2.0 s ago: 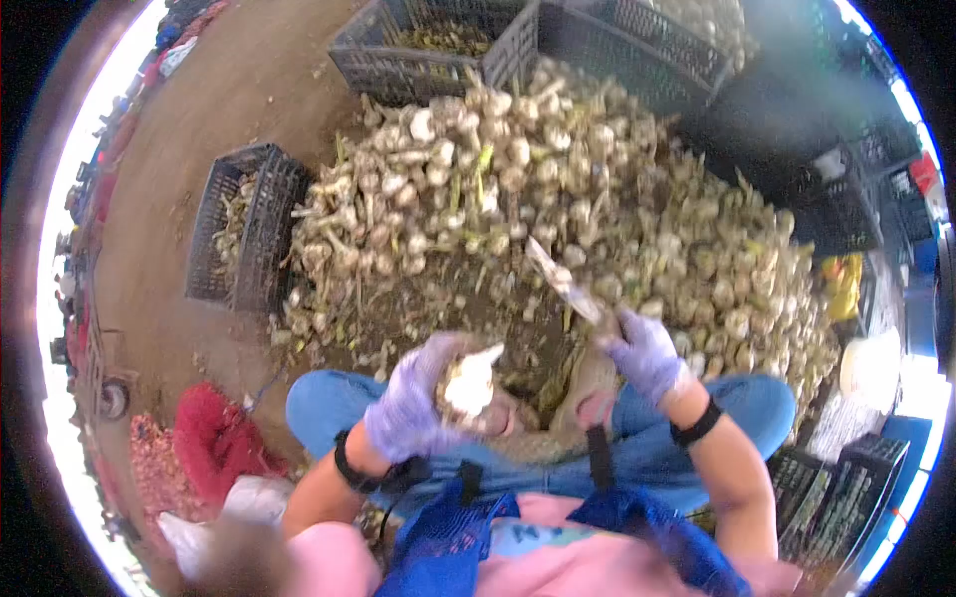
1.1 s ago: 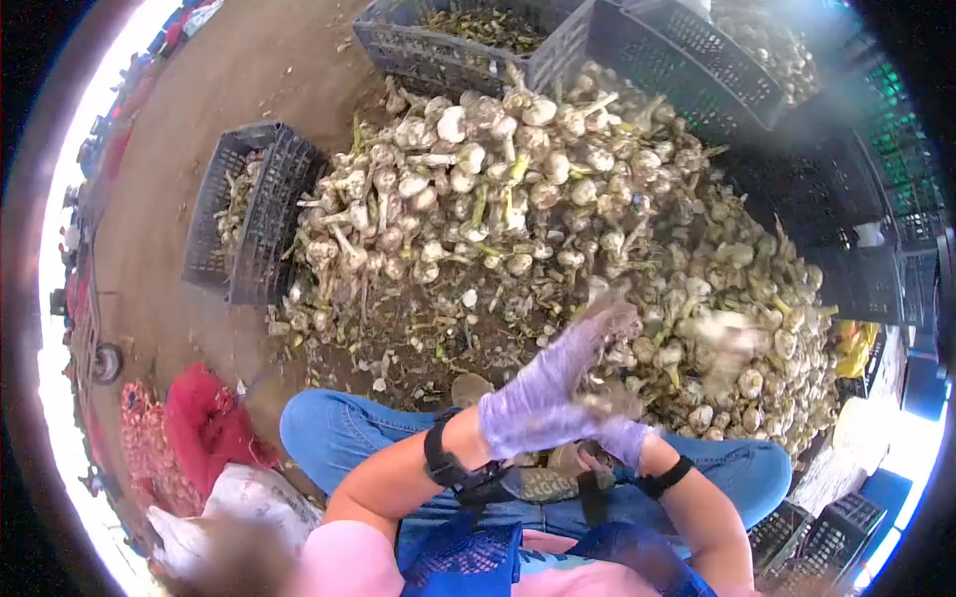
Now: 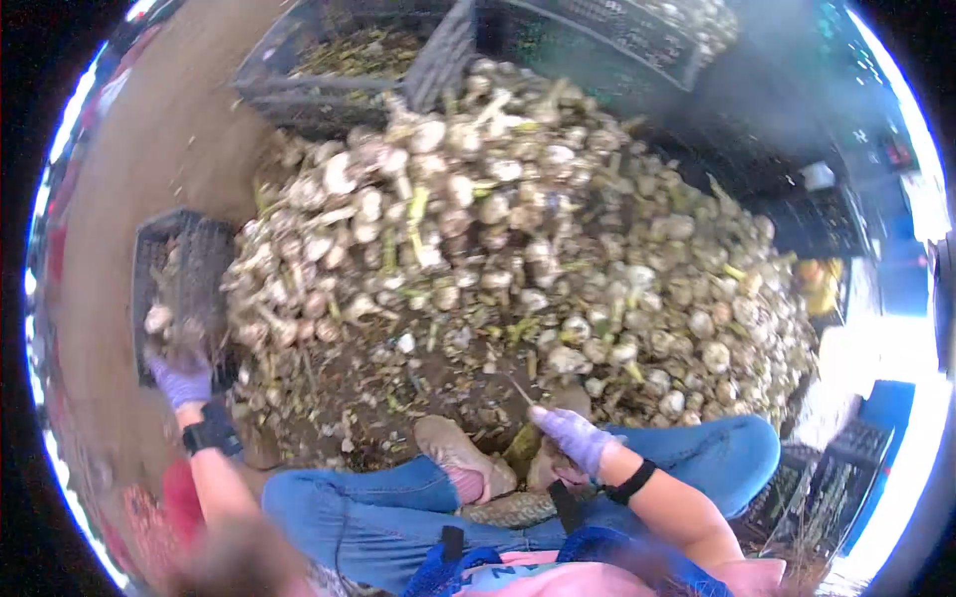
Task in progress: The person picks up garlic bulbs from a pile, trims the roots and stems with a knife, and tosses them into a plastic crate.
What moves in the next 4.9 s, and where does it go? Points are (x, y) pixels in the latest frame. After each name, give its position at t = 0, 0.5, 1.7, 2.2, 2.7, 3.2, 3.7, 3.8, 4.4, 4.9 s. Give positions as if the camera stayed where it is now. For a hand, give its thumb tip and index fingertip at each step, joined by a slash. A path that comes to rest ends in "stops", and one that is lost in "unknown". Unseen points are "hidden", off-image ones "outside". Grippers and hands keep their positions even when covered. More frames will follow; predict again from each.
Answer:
knife: (527, 398) (557, 360) (540, 358) (499, 386) (512, 364) (532, 349) (510, 378) (504, 378) (514, 380) (515, 377)
bunch of garlic with stalks: hidden hidden hidden hidden hidden (475, 269) (497, 248) (517, 278) (292, 299) hidden
left hand: (160, 334)/(178, 316) (593, 259)/(600, 229) (377, 335)/(371, 292) (520, 251)/(523, 239) (458, 284)/(468, 261) (462, 292)/(460, 262) (504, 264)/(498, 247) (524, 269)/(519, 260) (271, 280)/(271, 269) (327, 306)/(325, 300)
right hand: (537, 412)/(533, 433) (563, 370)/(552, 388) (539, 373)/(535, 384) (502, 400)/(511, 407) (519, 377)/(522, 389) (534, 364)/(535, 375) (514, 385)/(522, 398) stops

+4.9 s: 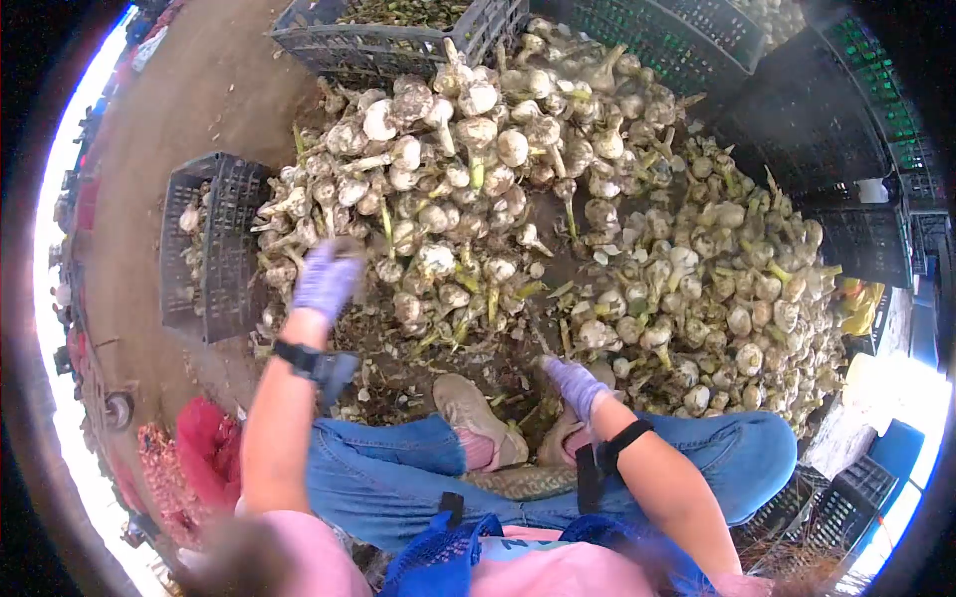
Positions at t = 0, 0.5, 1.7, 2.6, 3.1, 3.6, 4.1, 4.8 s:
knife: (544, 346) (562, 323) (602, 377) (502, 471) (555, 439) (570, 356) (543, 357) (475, 551)
large white garlic bulb: (435, 263) (463, 272) (497, 555) (453, 495) (392, 402) hidden hidden hidden
garlic bulb with stalk: hidden hidden hidden hidden hidden hidden (408, 282) (463, 496)
left hand: (355, 253)/(354, 247) (455, 304)/(449, 245) (524, 581)/(505, 534) (419, 529)/(468, 440) (364, 415)/(395, 369) (419, 283)/(407, 266) (418, 294)/(403, 269) (493, 538)/(459, 456)
right hand: (540, 359)/(547, 367) (560, 354)/(563, 358) (618, 446)/(631, 423) (530, 544)/(552, 484) (562, 459)/(543, 467) (577, 386)/(561, 406) (549, 399)/(548, 401) (534, 588)/(573, 544)

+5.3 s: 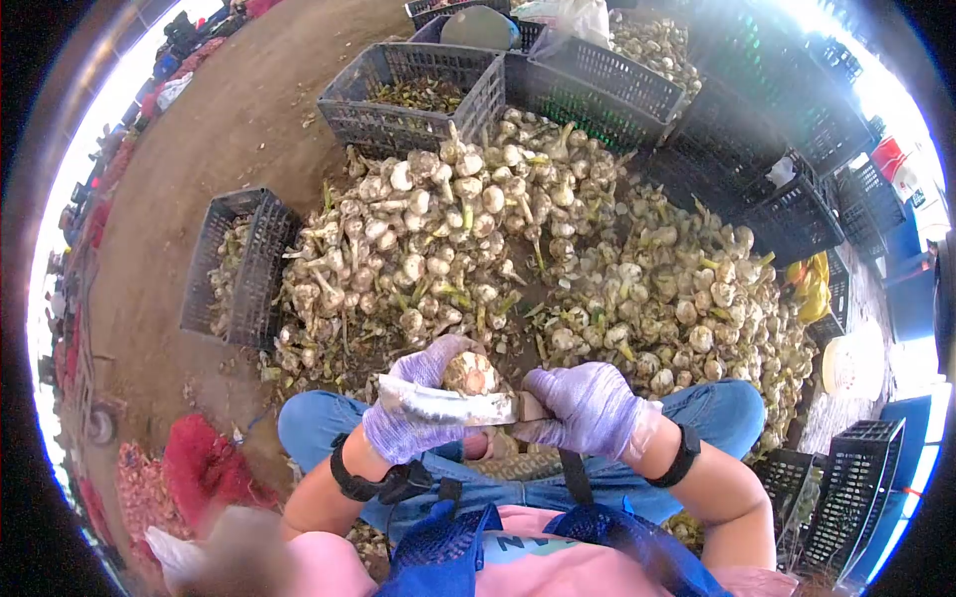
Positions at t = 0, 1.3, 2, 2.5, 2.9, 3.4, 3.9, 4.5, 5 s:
knife: (463, 406) (527, 356) (543, 375) (534, 345) (525, 332) (472, 382) (460, 415) (512, 334) (532, 355)
garlic bulb with stalk: (471, 378) (468, 401) (421, 309) hidden hidden hidden hidden hidden hidden
garlic bulb with stalk: hidden hidden hidden hidden (433, 296) (468, 348) (480, 377) (430, 326) (434, 295)
left hand: (494, 420)/(476, 355) (499, 427)/(486, 369) (408, 302)/(423, 294) (427, 317)/(411, 298) (437, 310)/(424, 283) (484, 403)/(472, 314) (502, 428)/(485, 340) (474, 363)/(435, 298) (436, 327)/(429, 268)
right hand: (519, 432)/(541, 394) (558, 396)/(580, 379) (537, 386)/(530, 407) (540, 359)/(528, 379) (530, 346)/(528, 369) (524, 416)/(545, 385) (509, 445)/(521, 399) (529, 389)/(525, 385) (539, 368)/(529, 391)

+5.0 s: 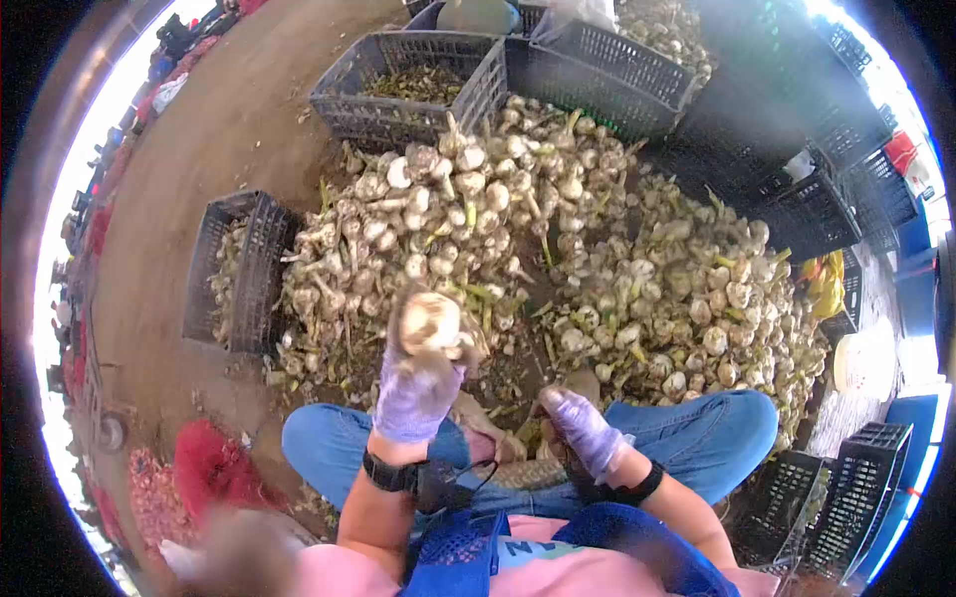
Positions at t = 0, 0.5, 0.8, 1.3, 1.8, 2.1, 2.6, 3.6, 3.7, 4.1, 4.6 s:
knife: (539, 373) (477, 375) (475, 381) (538, 318) (540, 345) (534, 334) (499, 336) (455, 447) (460, 446) (539, 332) (562, 312)
garlic bulb with stalk: (429, 324) (472, 335) (469, 346) (470, 368) hidden hidden hidden hidden hidden hidden hidden
large dirty garlic bulb: hidden hidden hidden hidden hidden hidden (440, 306) (472, 416) (475, 415) (462, 387) (484, 376)
left hand: (431, 364)/(423, 290) (483, 357)/(453, 305) (502, 385)/(454, 310) (499, 382)/(463, 326) (514, 295)/(501, 254) (418, 286)/(415, 257) (464, 344)/(446, 277) (501, 479)/(479, 376) (501, 472)/(476, 374) (510, 439)/(453, 336) (500, 427)/(468, 329)
right hand: (547, 388)/(537, 409) (519, 415)/(536, 384) (519, 416)/(542, 387) (552, 373)/(567, 364) (547, 368)/(560, 371) (548, 360)/(561, 367) (530, 373)/(546, 357) (517, 475)/(534, 424) (523, 467)/(537, 420) (549, 397)/(557, 375) (533, 388)/(531, 356)

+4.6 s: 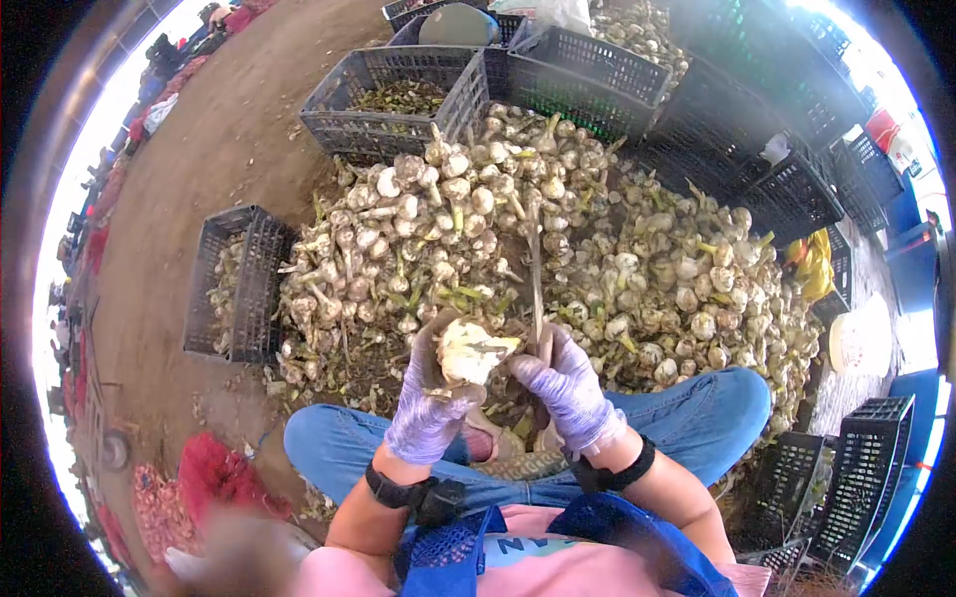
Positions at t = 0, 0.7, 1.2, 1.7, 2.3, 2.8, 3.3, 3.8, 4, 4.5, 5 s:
knife: (538, 291) (461, 395) (529, 344) (505, 296) (449, 373) (525, 344) (543, 345) (549, 325) (542, 336) (500, 320) (430, 412)
large dirty garlic bulb: (468, 352) (459, 370) (435, 366) (481, 388) (459, 362) (430, 352) (449, 328) hidden hidden hidden hidden
round garlic bulb: hidden hidden hidden hidden hidden hidden hidden hidden (442, 272) (446, 288) (449, 376)
left hand: (484, 396)/(453, 312) (452, 389)/(472, 360) (454, 385)/(436, 337) (498, 400)/(467, 328) (485, 404)/(433, 334) (468, 382)/(408, 307) (473, 340)/(453, 303) (451, 300)/(448, 284) (443, 283)/(432, 263) (464, 316)/(451, 265) (482, 422)/(459, 347)
right hand: (514, 362)/(513, 335) (509, 434)/(523, 397) (559, 398)/(575, 399) (497, 384)/(514, 340) (492, 425)/(503, 389) (531, 389)/(534, 381) (537, 366)/(542, 372) (551, 346)/(549, 355) (540, 343)/(542, 348) (523, 355)/(536, 333) (486, 440)/(506, 394)

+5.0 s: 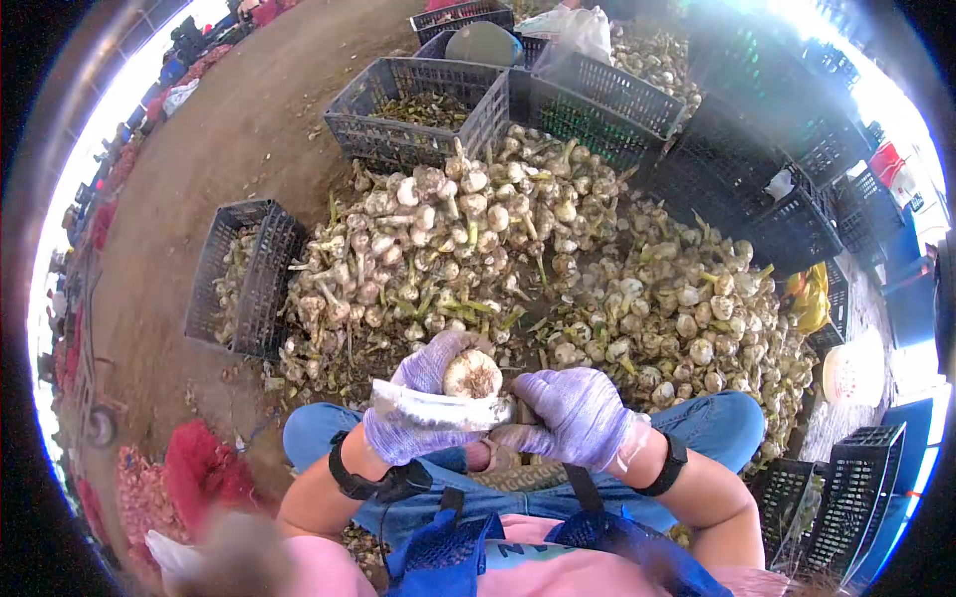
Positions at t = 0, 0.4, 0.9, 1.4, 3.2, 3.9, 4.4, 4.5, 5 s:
knife: (448, 410) (579, 332) (495, 384) (526, 320) (523, 386) (528, 363) (573, 329) (574, 330) (511, 333)
round garlic bulb: (472, 376) (454, 404) (479, 398) (466, 355) hidden hidden hidden hidden hidden
left hand: (500, 422)/(483, 349) (483, 440)/(471, 370) (473, 445)/(486, 422) (416, 303)/(436, 354) (386, 355)/(383, 348) (340, 283)/(335, 270) (491, 341)/(504, 322) (463, 344)/(478, 316) (437, 330)/(424, 297)
right hand: (502, 440)/(522, 398) (591, 370)/(606, 361) (542, 404)/(541, 404) (536, 338)/(523, 347) (522, 399)/(546, 408) (528, 382)/(544, 391) (577, 332)/(577, 337) (576, 330)/(576, 333) (523, 373)/(535, 358)

